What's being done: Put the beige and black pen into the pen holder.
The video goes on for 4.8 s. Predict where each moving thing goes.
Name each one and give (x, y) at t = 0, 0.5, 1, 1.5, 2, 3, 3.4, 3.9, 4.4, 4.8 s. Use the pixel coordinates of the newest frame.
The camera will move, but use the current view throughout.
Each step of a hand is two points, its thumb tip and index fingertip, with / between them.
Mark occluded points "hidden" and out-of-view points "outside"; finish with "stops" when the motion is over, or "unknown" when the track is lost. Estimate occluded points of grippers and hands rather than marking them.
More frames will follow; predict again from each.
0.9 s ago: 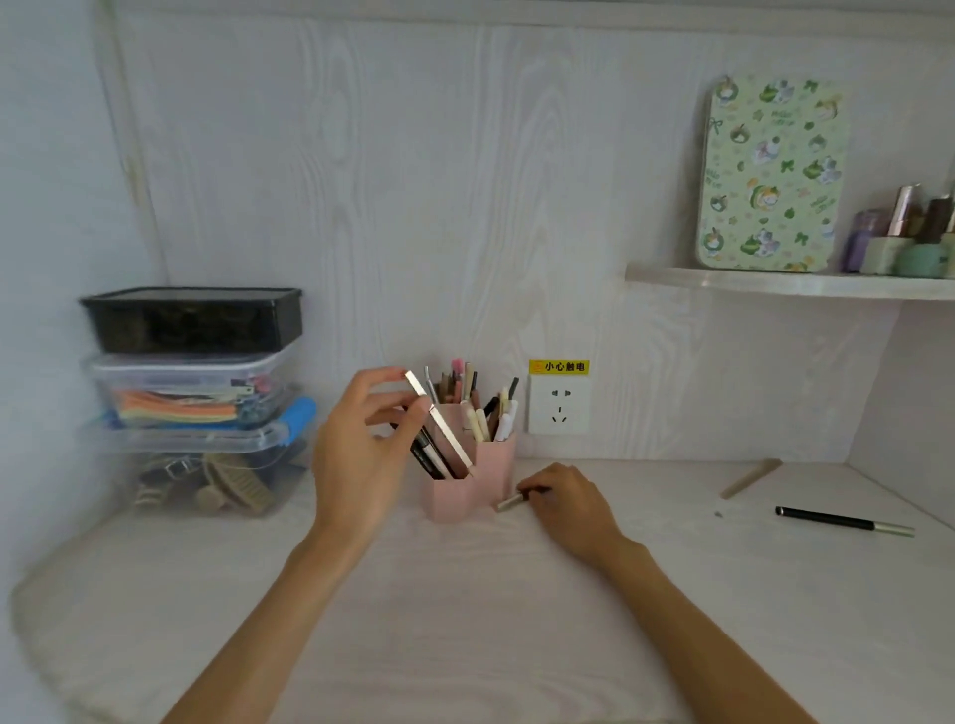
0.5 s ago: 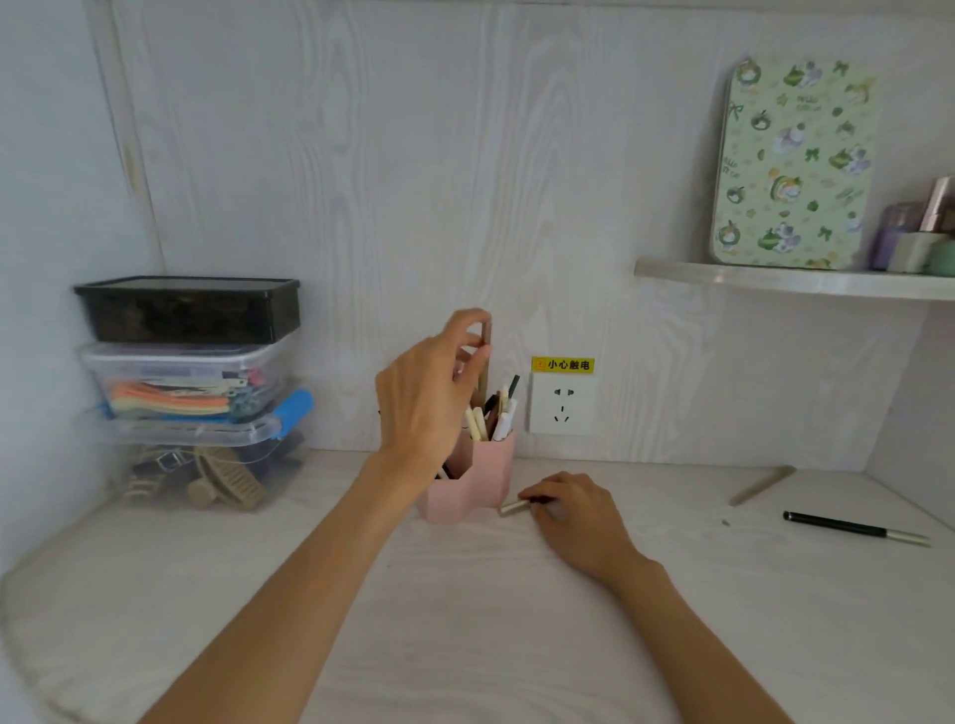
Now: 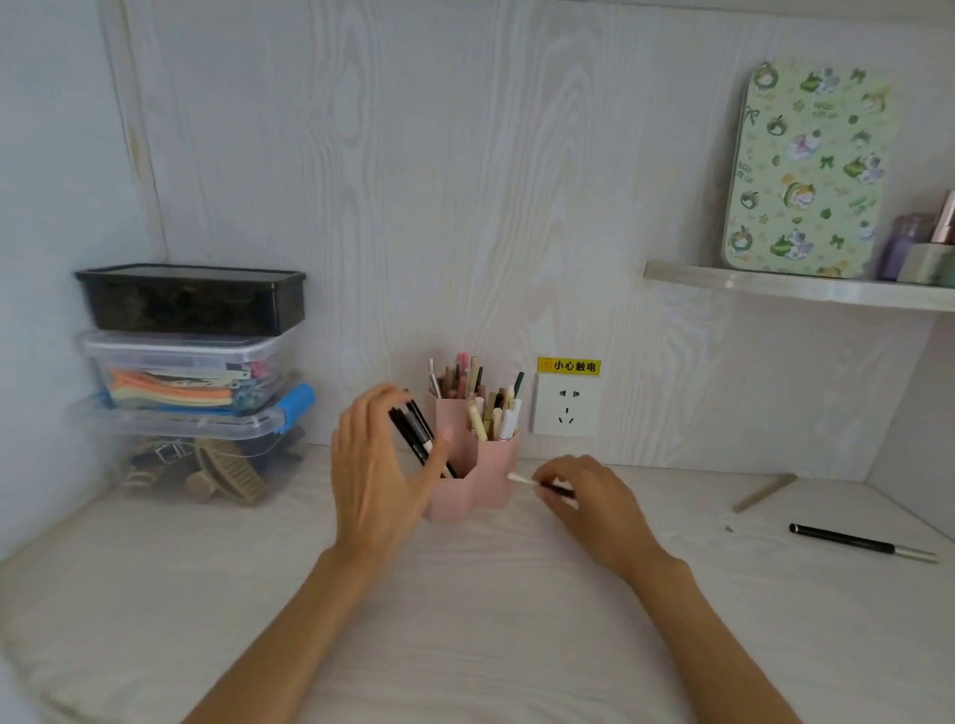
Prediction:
beige and black pen: (555, 488) (554, 337) (496, 410) hidden hidden hidden hidden hidden hidden hidden
slim gold pen: (764, 493) (764, 493) (764, 493) (764, 493) (764, 493) (496, 491) (407, 319) (454, 359) hidden hidden
black pen with beige cap: (862, 543) (862, 543) (862, 543) (862, 543) (851, 532) (614, 508) (564, 498) (566, 498) (577, 496) (583, 430)
left hand: (448, 431)/(411, 397) (463, 481)/(414, 434) (455, 477)/(404, 434) (477, 451)/(470, 443) (708, 492)/(703, 469) (457, 444)/(466, 443) (367, 257)/(370, 246) (448, 314)/(444, 305) (401, 425)/(383, 387) (439, 477)/(422, 454)
right hand: (537, 487)/(530, 480) (566, 322)/(597, 279) (499, 371)/(489, 387) (681, 435)/(658, 439) (822, 532)/(812, 513) (593, 500)/(576, 492) (551, 491)/(533, 482) (551, 489)/(534, 479) (599, 499)/(600, 485) (604, 416)/(604, 409)

